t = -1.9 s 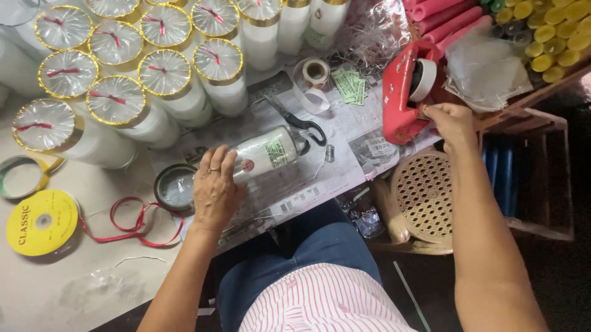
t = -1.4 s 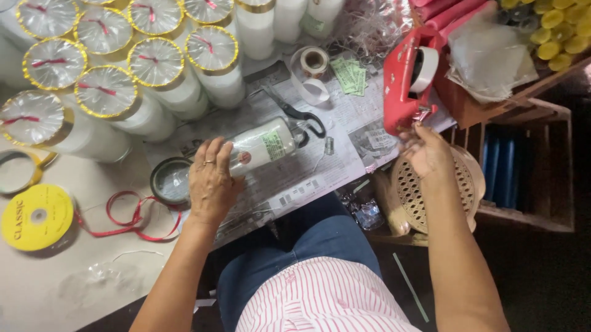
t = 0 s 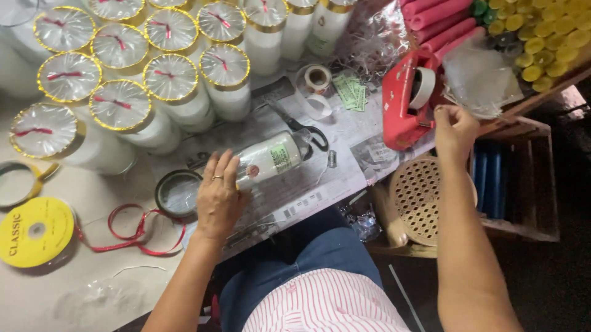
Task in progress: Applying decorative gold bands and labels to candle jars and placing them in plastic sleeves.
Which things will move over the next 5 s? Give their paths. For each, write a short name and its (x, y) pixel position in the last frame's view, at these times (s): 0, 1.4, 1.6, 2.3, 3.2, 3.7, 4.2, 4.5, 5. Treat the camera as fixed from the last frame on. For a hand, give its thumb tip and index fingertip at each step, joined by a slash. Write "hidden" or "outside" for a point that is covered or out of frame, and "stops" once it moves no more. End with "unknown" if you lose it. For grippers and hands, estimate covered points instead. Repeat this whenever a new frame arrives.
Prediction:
white candle jar with gold band in clear plastic sleeve: (263, 161) (253, 168) (255, 167) (280, 157) (255, 159) (257, 158) (258, 153) stops
left hand: (239, 189)/(236, 158) (246, 192)/(218, 153) (244, 194)/(215, 157) (294, 151)/(269, 140) (260, 145)/(247, 112) (251, 156)/(257, 138) (264, 154)/(257, 139) (267, 150)/(258, 138) (264, 145)/(252, 140)
right hand: (438, 107)/(439, 108) (237, 169)/(241, 156) (223, 159)/(236, 141) (274, 174)/(273, 174) (256, 181)/(260, 147) (259, 152)/(251, 147) (417, 101)/(416, 100) (423, 109)/(424, 111) (403, 139)/(403, 145)

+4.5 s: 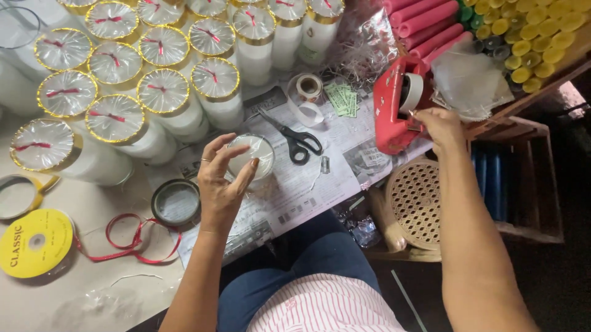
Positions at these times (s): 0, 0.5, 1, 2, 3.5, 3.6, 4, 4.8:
white candle jar with gold band in clear plastic sleeve: (251, 160) (250, 160) (249, 159) (248, 161) (248, 163) (252, 162) (274, 183) (251, 156)
left hand: (257, 159)/(248, 147) (254, 154)/(243, 149) (247, 155)/(244, 153) (241, 158)/(239, 156) (225, 194)/(221, 181) (242, 194)/(253, 190) (245, 164)/(271, 161) (261, 167)/(234, 131)
right hand: (414, 114)/(416, 116) (396, 144)/(396, 150) (265, 160)/(264, 153) (416, 112)/(419, 117) (240, 169)/(237, 139) (234, 163)/(226, 123) (267, 159)/(259, 172) (304, 113)/(301, 109)

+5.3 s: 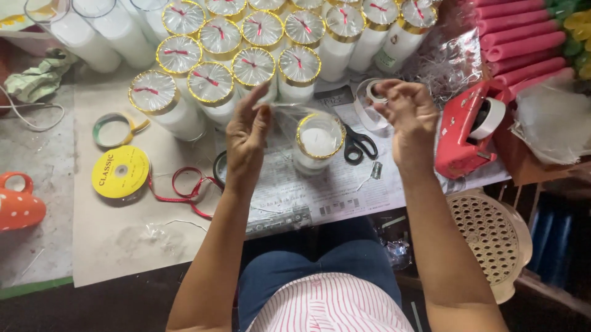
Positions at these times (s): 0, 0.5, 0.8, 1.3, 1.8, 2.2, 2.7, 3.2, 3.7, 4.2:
white candle jar with gold band in clear plastic sleeve: (318, 142) (318, 144) (316, 144) (319, 143) (313, 154) (311, 143) stops
white tie string: hidden hidden hidden hidden hidden hidden hidden hidden (468, 71) (352, 170)
left hand: (267, 106)/(269, 84) (309, 145)/(312, 139) (304, 147)/(310, 157) (323, 157)/(313, 106) (327, 127)/(327, 126) (275, 179)/(268, 155) (260, 186)/(258, 173) (258, 192)/(257, 184) (276, 205)/(280, 198) (356, 189)/(350, 155)
right hand: (390, 95)/(392, 93) (345, 123)/(325, 108) (343, 113)/(315, 116) (321, 164)/(328, 110) (298, 133)/(307, 128) (430, 75)/(427, 71) (456, 37)/(451, 38) (477, 25)/(478, 35) (475, 58)/(463, 65) (355, 168)/(350, 173)

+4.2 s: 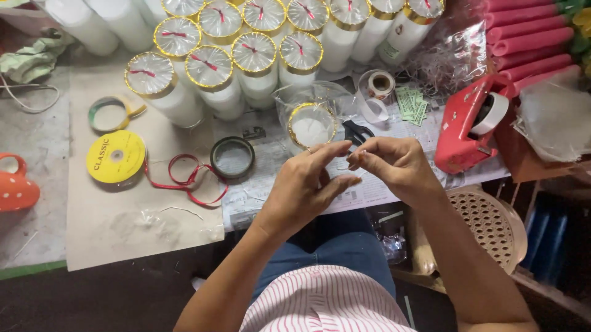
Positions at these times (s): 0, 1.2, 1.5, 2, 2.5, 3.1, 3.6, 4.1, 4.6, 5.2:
white candle jar with gold band in clear plastic sleeve: (310, 129) (310, 129) (310, 129) (310, 129) (311, 131) (313, 141) (310, 142) (315, 138) stops
white tie string: (352, 159) (299, 156) (301, 156) (305, 177) hidden hidden hidden (329, 114) (329, 103) (343, 116)
left hand: (354, 177)/(350, 143) (305, 163)/(314, 159) (305, 170)/(316, 163) (308, 169)/(320, 164) (321, 145)/(317, 93) (335, 114)/(334, 119) (337, 145)/(328, 92) (326, 122)/(324, 122) stops
right hand: (355, 156)/(350, 161) (350, 168)/(330, 188) (358, 170)/(352, 176) (311, 204)/(310, 218) (320, 148)/(334, 102) (307, 131)/(316, 129) (301, 123)/(304, 121) (331, 114)/(331, 113) (336, 76)/(329, 108) (355, 114)/(351, 116)

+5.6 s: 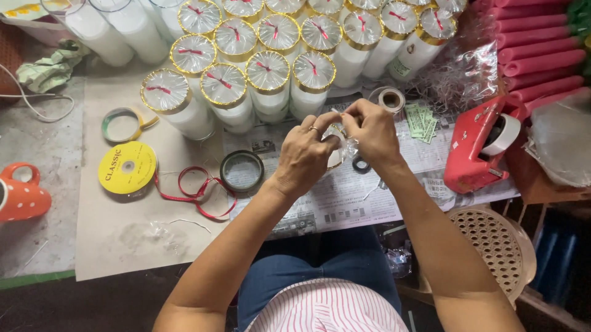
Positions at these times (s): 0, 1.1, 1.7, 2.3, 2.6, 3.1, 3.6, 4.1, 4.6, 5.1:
white candle jar with gold band in clear plastic sleeve: (328, 150) (328, 153) (341, 155) (483, 252) (400, 246) (321, 169) (322, 162) (322, 161) (318, 167) (320, 168)
white tie string: (339, 116) (342, 130) (363, 150) (397, 182) (428, 211) (331, 147) (318, 130) (313, 134) (322, 165) (323, 163)
left hand: (338, 140)/(331, 147) (334, 133)/(332, 142) (351, 134)/(346, 144) (534, 224)/(540, 203) (418, 234)/(414, 249) (329, 156)/(332, 164) (326, 150)/(334, 151) (326, 148)/(329, 154) (311, 147)/(313, 150) (321, 143)/(313, 140)
right hand: (343, 115)/(342, 115) (351, 133)/(346, 130) (339, 183)/(336, 181) (360, 186)/(351, 200) (387, 188)/(367, 184) (334, 149)/(333, 151) (344, 130)/(341, 139) (348, 176)/(346, 183) (344, 182)/(337, 191) (335, 193)/(331, 202)

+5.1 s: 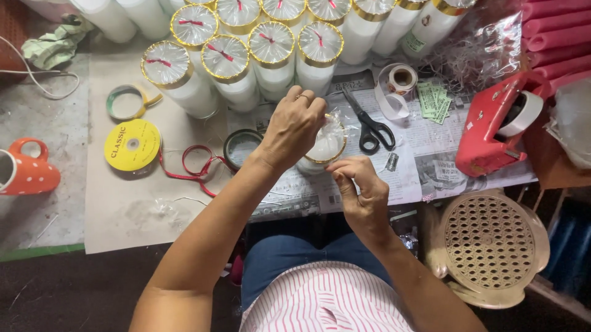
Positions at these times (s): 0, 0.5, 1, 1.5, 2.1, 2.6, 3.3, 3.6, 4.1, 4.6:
white tie string: (326, 138) (309, 136) (290, 136) (292, 128) (288, 124) (318, 124) (314, 127) (320, 125) (305, 101) (309, 100)
left hand: (325, 119)/(317, 115) (307, 129)/(296, 127) (293, 138)/(283, 142) (294, 132)/(296, 130) (292, 128)/(292, 127) (289, 149)/(292, 154) (287, 128)/(290, 132) (298, 144)/(303, 150) (302, 149)/(304, 154) (312, 107)/(313, 110)
right hand: (336, 168)/(332, 178) (308, 159)/(308, 168) (291, 124)/(292, 124) (298, 124)/(301, 126) (292, 128)/(299, 125) (336, 102)/(335, 107) (330, 82)/(332, 95) (325, 82)/(327, 92) (368, 139)/(372, 130) (379, 141)/(380, 124)

